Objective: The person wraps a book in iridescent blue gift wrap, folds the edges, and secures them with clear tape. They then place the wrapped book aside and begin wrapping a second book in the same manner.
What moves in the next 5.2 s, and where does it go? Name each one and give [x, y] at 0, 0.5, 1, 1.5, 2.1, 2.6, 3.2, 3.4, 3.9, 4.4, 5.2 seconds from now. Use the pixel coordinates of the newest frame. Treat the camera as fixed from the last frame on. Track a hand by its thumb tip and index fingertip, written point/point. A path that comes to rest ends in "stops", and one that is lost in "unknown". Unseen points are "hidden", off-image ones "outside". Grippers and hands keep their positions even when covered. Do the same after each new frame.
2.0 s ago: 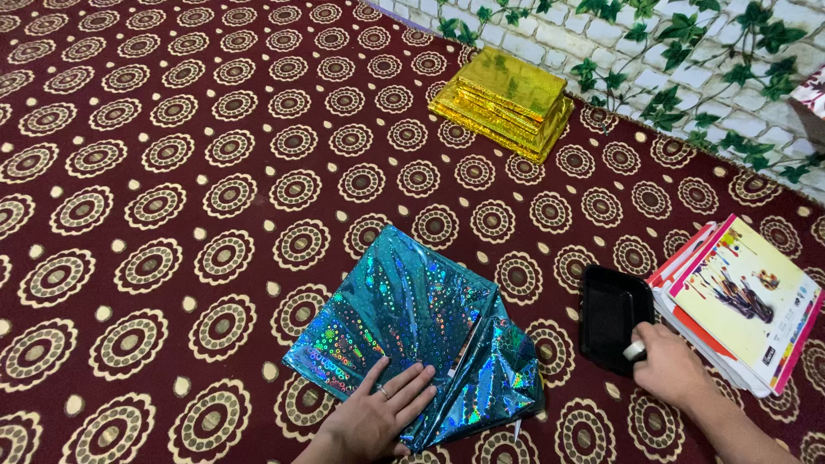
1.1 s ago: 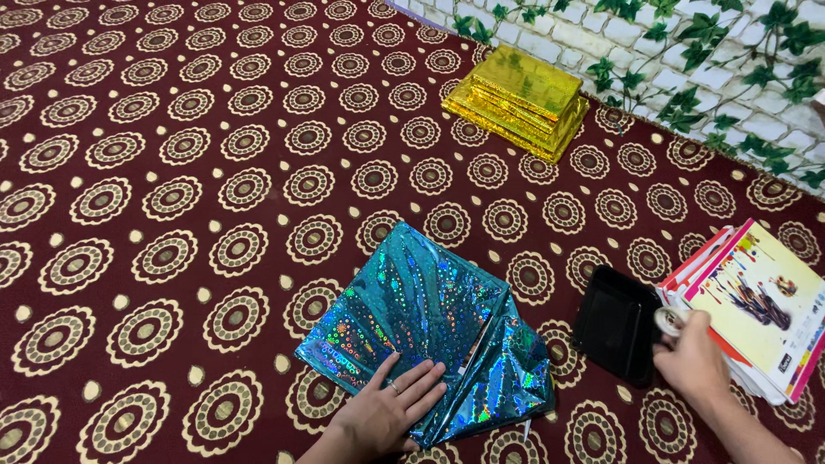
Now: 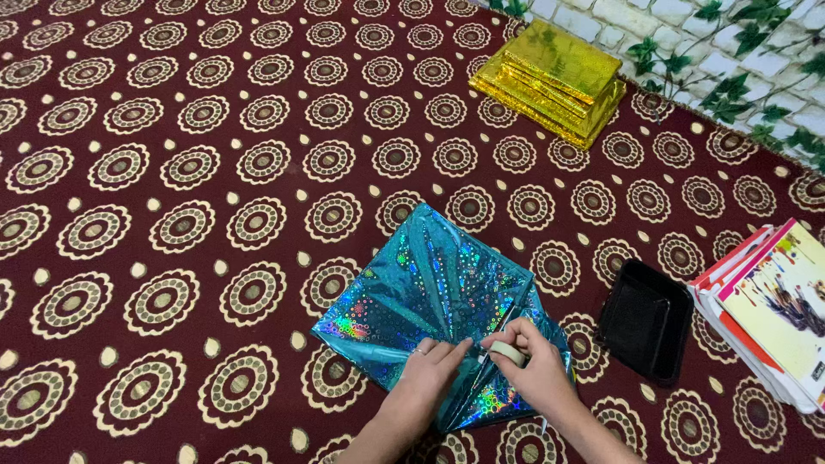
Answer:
roll of clear tape: [508, 352] [508, 347] [509, 333] [509, 344] [518, 345] [511, 358] [515, 346] [516, 345] [506, 356] [509, 358] [513, 363]
left hand: [449, 377]/[467, 340] [454, 371]/[433, 324] [445, 375]/[459, 331] [453, 392]/[475, 336] [461, 371]/[484, 331] [461, 366]/[487, 334] [444, 371]/[482, 312] [449, 370]/[482, 317] [464, 368]/[478, 309] [468, 370]/[481, 315] [476, 370]/[470, 355]
right hand: [492, 354]/[503, 341] [492, 352]/[503, 338] [495, 335]/[502, 321] [494, 345]/[503, 334] [503, 349]/[505, 333] [509, 366]/[499, 342] [507, 342]/[503, 326] [504, 343]/[502, 336] [488, 358]/[488, 342] [489, 363]/[490, 347] [495, 380]/[499, 363]

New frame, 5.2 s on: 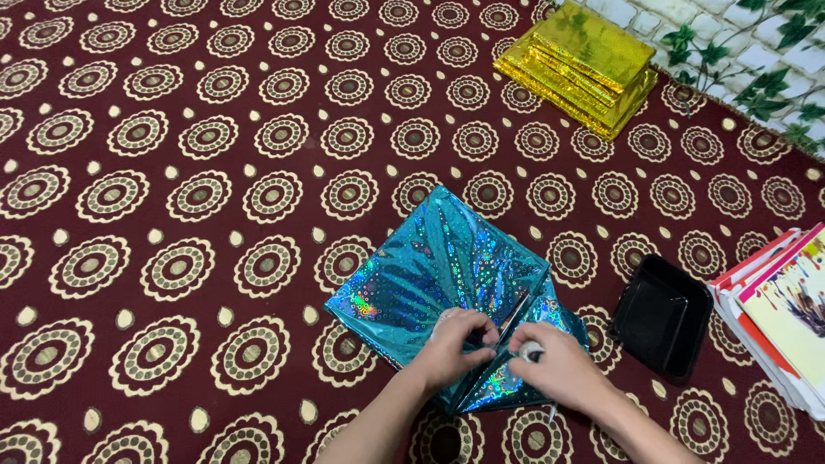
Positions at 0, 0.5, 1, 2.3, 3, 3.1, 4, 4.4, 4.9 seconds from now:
roll of clear tape: [531, 352] [541, 342] [557, 319] [562, 346] [556, 351] [556, 349] [530, 325] [501, 317] [498, 315]
left hand: [492, 357]/[488, 341] [495, 349]/[491, 347] [493, 363]/[490, 354] [483, 349]/[490, 300] [493, 354]/[496, 320] [495, 355]/[498, 325] [499, 335]/[508, 319] [503, 315]/[487, 314] [493, 309]/[484, 312]
right hand: [512, 368]/[517, 352] [526, 358]/[538, 359] [536, 338]/[545, 336] [524, 333]/[550, 342] [520, 340]/[544, 346] [520, 340]/[546, 346] [533, 344]/[530, 327] [527, 348]/[528, 330] [533, 339]/[523, 317]

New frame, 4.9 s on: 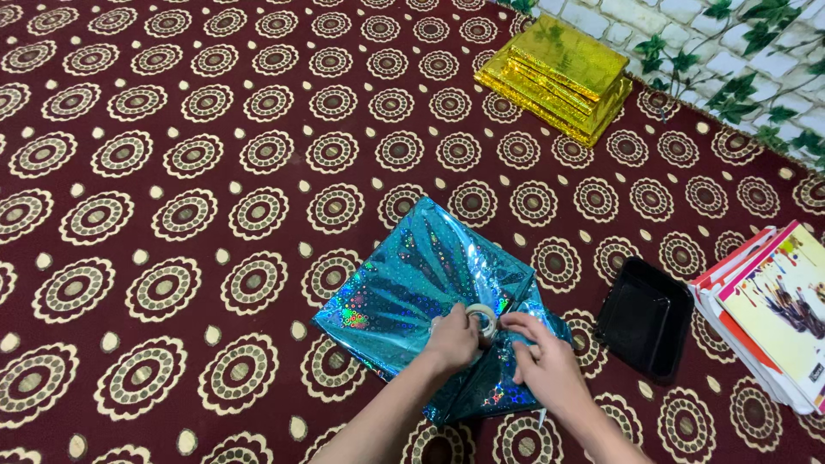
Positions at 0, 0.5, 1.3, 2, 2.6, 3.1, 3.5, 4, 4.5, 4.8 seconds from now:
roll of clear tape: [481, 320] [480, 319] [476, 316] [477, 322] [473, 316] [468, 314] stops
yellow-handled scissors: [543, 416] [543, 416] [543, 416] [543, 416] [543, 416] [543, 416] [549, 415] [574, 399] [617, 422] [604, 393]
left hand: [476, 314]/[468, 318] [474, 313]/[468, 319] [472, 314]/[470, 321] [488, 338]/[466, 323] stops
right hand: [514, 343]/[504, 321] [504, 353]/[506, 337] [499, 351]/[500, 346] [502, 351]/[502, 344] [508, 354]/[507, 341] [581, 384]/[573, 357] [580, 384]/[560, 358] [587, 391]/[571, 367] [642, 419]/[600, 404] [626, 397]/[605, 365]

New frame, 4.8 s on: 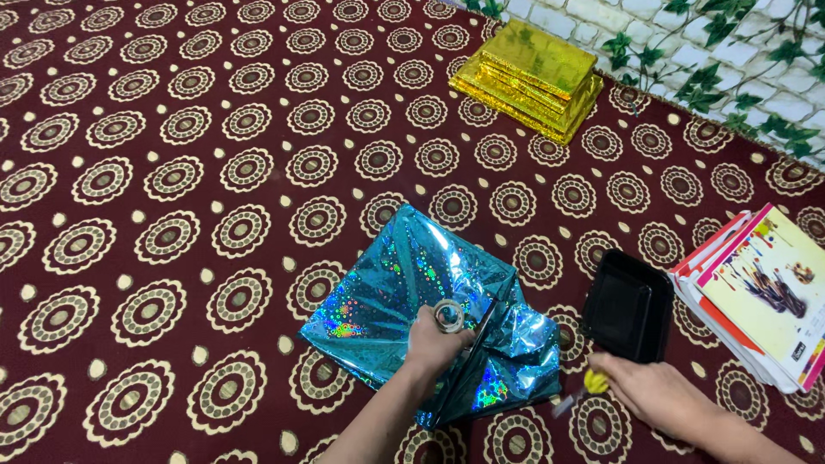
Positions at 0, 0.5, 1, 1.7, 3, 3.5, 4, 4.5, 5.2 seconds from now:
yellow-handled scissors: [588, 387] [622, 323] [502, 319] [495, 320] [614, 304] stops
left hand: [472, 335]/[444, 318] [471, 334]/[446, 321] [472, 336]/[449, 315] [469, 338]/[448, 319] [471, 319]/[459, 316] [470, 320]/[454, 317] [465, 312]/[453, 315] stops
right hand: [610, 389]/[588, 358] [636, 352]/[653, 303] [532, 335]/[508, 284] [513, 336]/[499, 299] [612, 281]/[618, 273] [510, 367]/[494, 338] [538, 401]/[508, 374] [509, 350]/[483, 342] [481, 372]/[497, 351]

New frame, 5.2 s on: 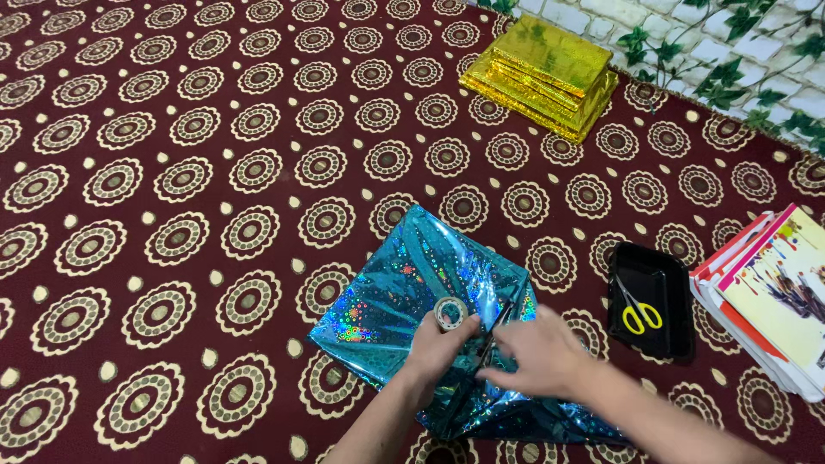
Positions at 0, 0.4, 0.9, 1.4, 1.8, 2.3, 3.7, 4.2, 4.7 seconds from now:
right hand: [492, 376]/[508, 354] [493, 378]/[506, 341] [525, 367]/[519, 345] [575, 380]/[564, 355] [507, 333]/[492, 319] [499, 347]/[501, 355] [501, 344]/[500, 352] [498, 346]/[502, 355] [498, 347]/[496, 351]

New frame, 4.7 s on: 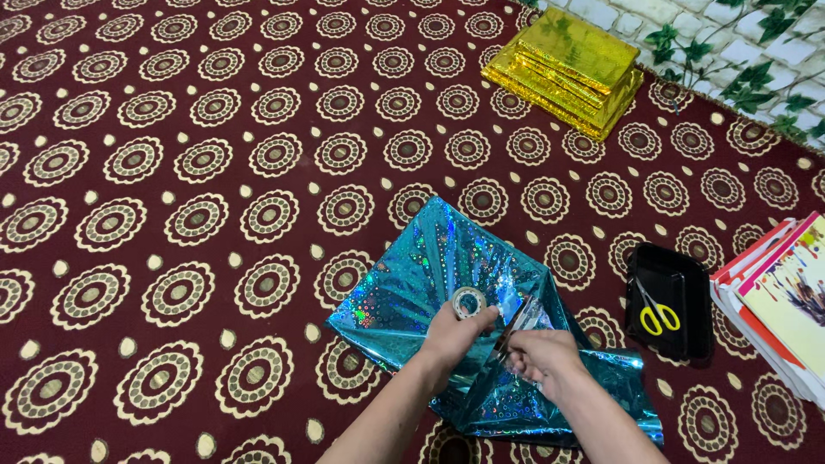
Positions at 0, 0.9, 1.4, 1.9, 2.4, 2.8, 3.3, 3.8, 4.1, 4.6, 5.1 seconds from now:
roll of clear tape: [468, 304] [468, 305] [469, 303] [467, 302] [489, 251] [641, 152] [732, 245] [720, 261] [733, 251] [696, 273] [669, 287]
book in iridescent blue gift wrap: [454, 316] [453, 316] [455, 315] [451, 314] [420, 280] stops
left hand: [496, 310]/[490, 320] [495, 311]/[489, 319] [497, 311]/[490, 319] [490, 312]/[474, 309] [525, 274]/[495, 242] [675, 244]/[593, 148] [729, 296]/[704, 276] [651, 291]/[670, 270] [647, 239]/[659, 274] [637, 279]/[628, 275] [622, 281]/[608, 274]
right hand: [510, 341]/[508, 345] [513, 342]/[512, 339] [511, 332]/[520, 346] [507, 329]/[502, 332] [522, 236]/[511, 256] [653, 149]/[651, 190] [746, 238]/[719, 244] [733, 254]/[716, 253] [737, 249]/[724, 249] [709, 276]/[700, 268] [681, 292]/[680, 281]

